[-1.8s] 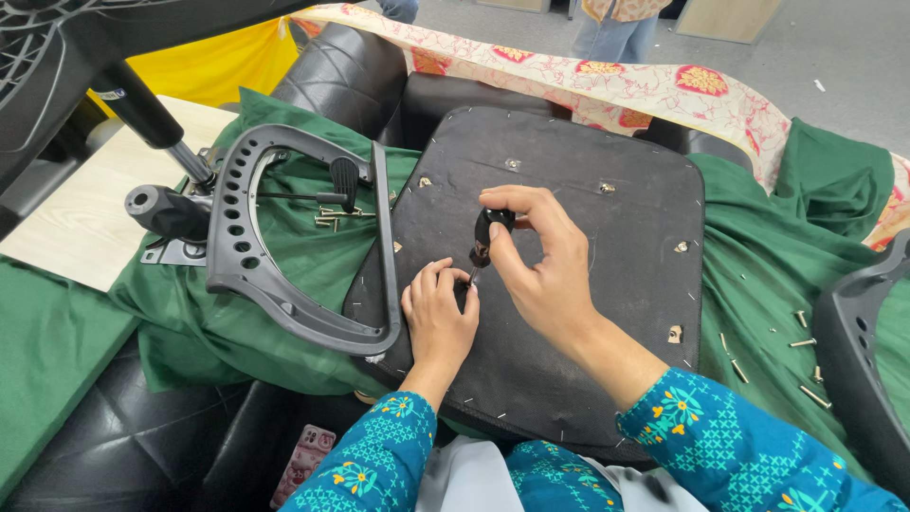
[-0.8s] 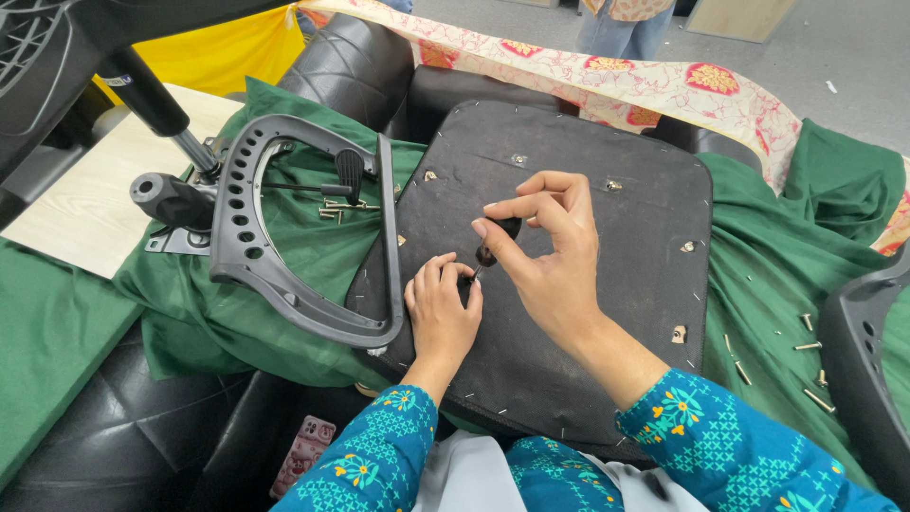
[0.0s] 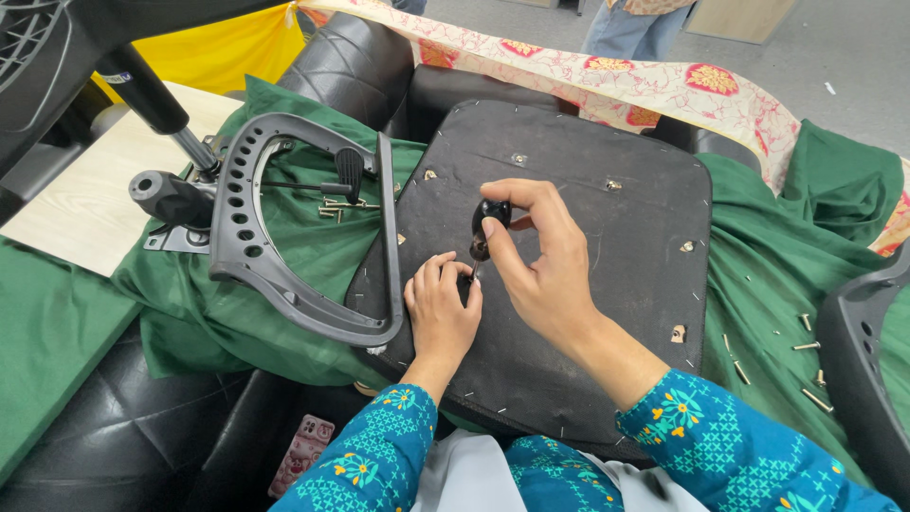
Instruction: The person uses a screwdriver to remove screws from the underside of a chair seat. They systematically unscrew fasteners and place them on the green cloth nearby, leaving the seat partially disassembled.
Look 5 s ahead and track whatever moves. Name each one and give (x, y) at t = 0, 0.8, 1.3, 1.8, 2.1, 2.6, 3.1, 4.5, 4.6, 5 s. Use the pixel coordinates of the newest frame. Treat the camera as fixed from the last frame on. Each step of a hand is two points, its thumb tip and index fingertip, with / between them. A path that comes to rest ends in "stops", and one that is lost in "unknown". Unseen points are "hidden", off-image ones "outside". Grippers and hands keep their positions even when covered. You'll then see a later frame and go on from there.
right hand: (491, 222)/(489, 193) (499, 223)/(490, 198) (501, 218)/(494, 191) (504, 213)/(500, 188) (486, 226)/(496, 203) (491, 226)/(496, 203) (509, 212)/(503, 185) (489, 224)/(500, 196) (482, 223)/(495, 197) (498, 216)/(489, 194)

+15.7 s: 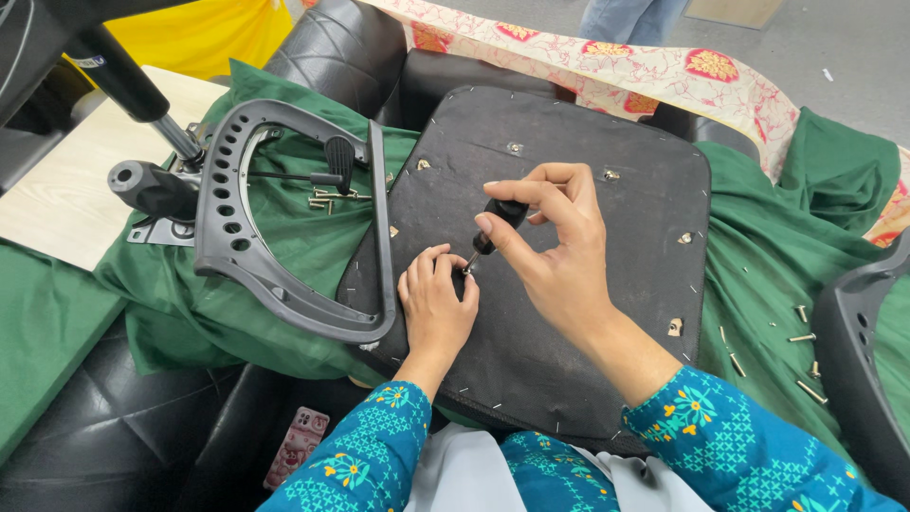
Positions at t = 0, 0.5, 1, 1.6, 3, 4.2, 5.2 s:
right hand: (484, 221)/(493, 193) (495, 215)/(493, 186) (499, 212)/(497, 184) (499, 208)/(498, 182) (503, 209)/(497, 182) (505, 209)/(496, 181) (491, 211)/(487, 193)

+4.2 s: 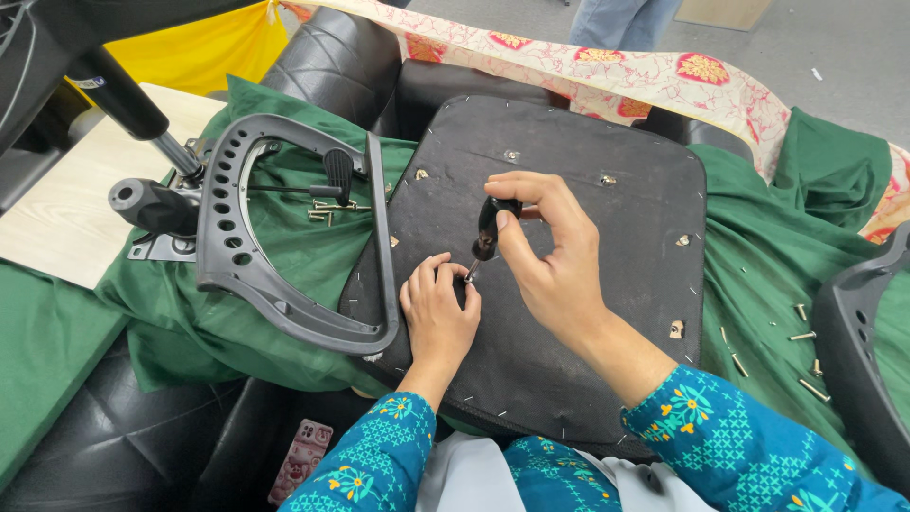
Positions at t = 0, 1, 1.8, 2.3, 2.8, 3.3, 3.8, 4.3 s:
right hand: (503, 217)/(493, 190) (489, 219)/(484, 202) (505, 213)/(498, 185) (503, 216)/(499, 194) (489, 219)/(491, 198) (481, 227)/(491, 198) (502, 218)/(492, 193) (508, 215)/(501, 187)

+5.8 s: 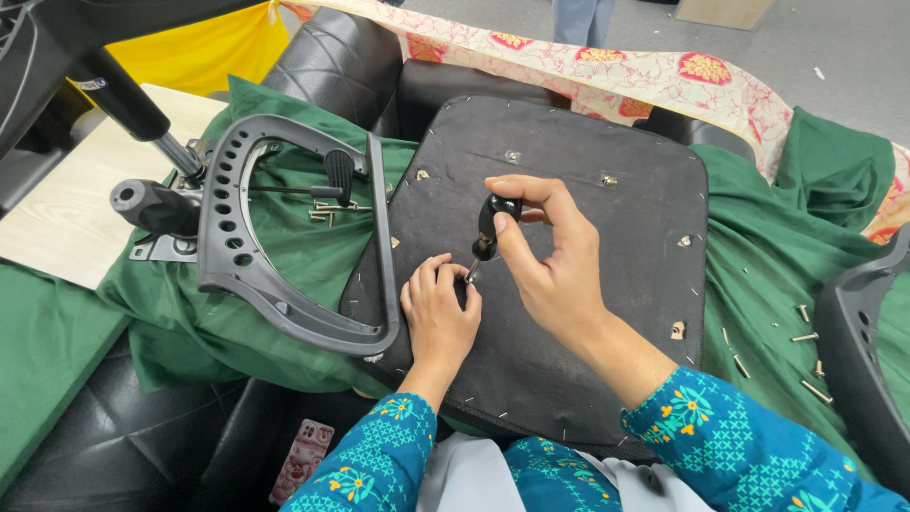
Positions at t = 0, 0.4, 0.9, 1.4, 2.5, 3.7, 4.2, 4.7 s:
black-handled screwdriver: (488, 236) (488, 240) (490, 238) (486, 234) (538, 228) (530, 261) stops
left hand: (470, 286)/(463, 274) (470, 287)/(462, 275) (470, 286)/(461, 274) (475, 286)/(463, 276) (476, 280)/(465, 277) (477, 276)/(471, 277) (481, 269)/(464, 280) (471, 275)/(465, 279)
right hand: (499, 215)/(499, 188) (487, 222)/(501, 199) (487, 223)/(506, 196) (499, 214)/(497, 185) (545, 200)/(565, 180) (536, 299)/(546, 268) stops

